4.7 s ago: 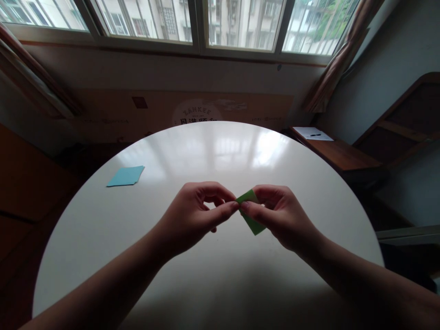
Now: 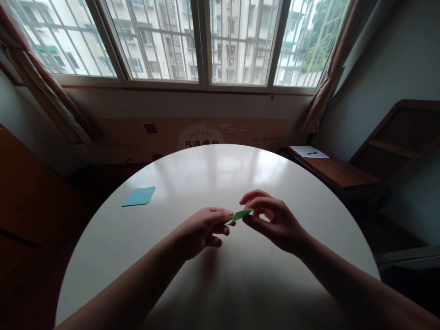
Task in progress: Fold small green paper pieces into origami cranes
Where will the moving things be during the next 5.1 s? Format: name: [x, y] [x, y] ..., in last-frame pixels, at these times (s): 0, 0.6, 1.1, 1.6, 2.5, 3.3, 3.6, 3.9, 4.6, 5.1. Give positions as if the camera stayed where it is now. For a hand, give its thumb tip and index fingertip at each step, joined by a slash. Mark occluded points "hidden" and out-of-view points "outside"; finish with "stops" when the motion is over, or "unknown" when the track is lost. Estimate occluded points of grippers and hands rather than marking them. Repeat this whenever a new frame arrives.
green folded paper: [239, 215] [240, 224] [245, 228] [249, 235] [247, 236] [249, 227] stops
left hand: [237, 215]/[236, 220] [239, 213]/[238, 222] [244, 220]/[242, 227] [237, 224]/[243, 217] [238, 224]/[238, 222] [242, 227]/[242, 226] [243, 227]/[243, 224] [243, 225]/[241, 224] stops
right hand: [244, 218]/[243, 217] [244, 213]/[244, 218] [244, 215]/[241, 214] [240, 221]/[240, 226] [240, 223]/[238, 225] [242, 220]/[242, 222] stops

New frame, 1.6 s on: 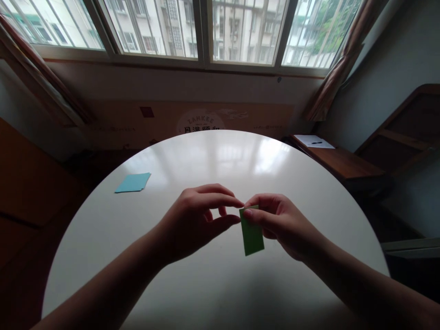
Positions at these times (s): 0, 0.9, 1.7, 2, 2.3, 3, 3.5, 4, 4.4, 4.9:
green folded paper: [252, 230] [250, 231] [252, 221] [252, 221] [252, 222] [251, 221] [252, 222] [253, 222] stops
left hand: [239, 218]/[245, 210] [239, 217]/[240, 215] [243, 221]/[244, 219] [245, 220]/[245, 217] [245, 218]/[243, 217] [245, 218]/[242, 216] [247, 216]/[243, 217] [247, 217]/[243, 218] [233, 208]/[235, 210] [235, 214]/[240, 209]

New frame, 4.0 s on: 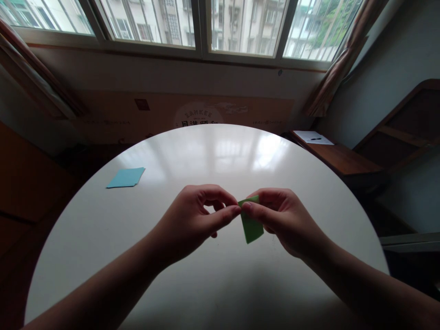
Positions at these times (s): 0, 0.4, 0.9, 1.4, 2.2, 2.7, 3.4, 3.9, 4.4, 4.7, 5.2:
left hand: [245, 215]/[241, 215] [231, 205]/[232, 207] [233, 211]/[238, 207] [234, 216]/[241, 210] [234, 214]/[240, 208] [247, 218]/[243, 216] [243, 216]/[241, 214] [243, 214]/[240, 213] [243, 216]/[241, 215] [241, 208]/[236, 208] [240, 204]/[237, 209]
right hand: [243, 211]/[242, 214] [243, 209]/[242, 216] [241, 213]/[240, 217] [240, 216]/[241, 218] [240, 215]/[241, 217] [241, 216]/[242, 217] [249, 201]/[249, 210] [248, 200]/[247, 209] [251, 201]/[257, 206] [249, 198]/[249, 197] [249, 198]/[251, 201]

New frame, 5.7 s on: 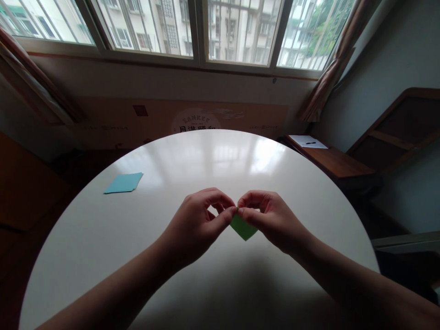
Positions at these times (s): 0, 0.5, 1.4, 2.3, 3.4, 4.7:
green folded paper: [243, 225] [240, 226] [220, 185] [232, 197] [242, 218] [243, 219]
left hand: [237, 210]/[237, 214] [233, 209]/[232, 214] [209, 177]/[204, 180] [230, 194]/[226, 205] [239, 208]/[238, 211] [240, 216]/[240, 218]
right hand: [237, 212]/[237, 214] [238, 217]/[240, 219] [238, 205]/[234, 192] [245, 192]/[239, 190] [240, 205]/[247, 209] [240, 207]/[241, 213]

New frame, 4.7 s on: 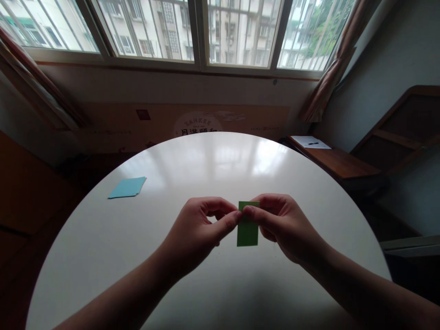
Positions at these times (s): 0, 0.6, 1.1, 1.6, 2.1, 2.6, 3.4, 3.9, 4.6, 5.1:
green folded paper: [248, 224] [247, 223] [247, 224] [244, 224] [242, 222] [242, 221] [244, 221] [244, 217] [246, 233] [227, 205]
left hand: [244, 221]/[244, 223] [244, 219]/[243, 220] [243, 219]/[244, 221] [237, 213]/[239, 217] [239, 212]/[238, 219] [237, 209]/[238, 217] [239, 208]/[238, 214] [238, 204]/[237, 212] [240, 216]/[241, 221] [217, 187]/[214, 192]
right hand: [245, 212]/[246, 218] [245, 213]/[244, 219] [244, 213]/[243, 219] [240, 217]/[242, 213] [244, 212]/[245, 214] [250, 207]/[242, 209] [251, 205]/[244, 209] [248, 203]/[251, 206] [242, 219]/[242, 221] [243, 217]/[242, 220]

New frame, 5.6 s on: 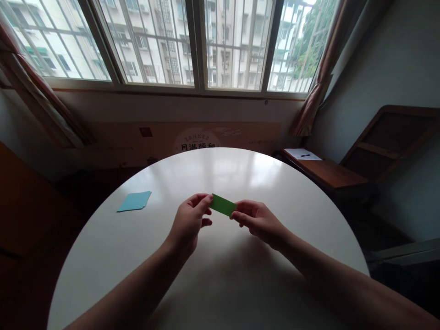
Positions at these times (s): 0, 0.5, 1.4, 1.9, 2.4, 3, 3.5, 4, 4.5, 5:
green folded paper: [223, 205] [226, 208] [224, 203] [226, 205] [223, 214] [218, 215] [220, 215] [221, 214] [224, 207] [225, 208]
left hand: [216, 195]/[214, 200] [223, 204]/[221, 212] [224, 196]/[222, 204] [224, 198]/[222, 211] [228, 208]/[226, 217] [226, 202]/[222, 218] [226, 210]/[224, 217] [228, 205]/[226, 213] [229, 201]/[225, 209] [228, 201]/[226, 208]
right hand: [232, 216]/[228, 214] [232, 210]/[233, 216] [226, 204]/[228, 209] [230, 200]/[232, 207] [227, 208]/[231, 208] [228, 217]/[226, 215] [229, 215]/[231, 211] [229, 213]/[231, 212] stops

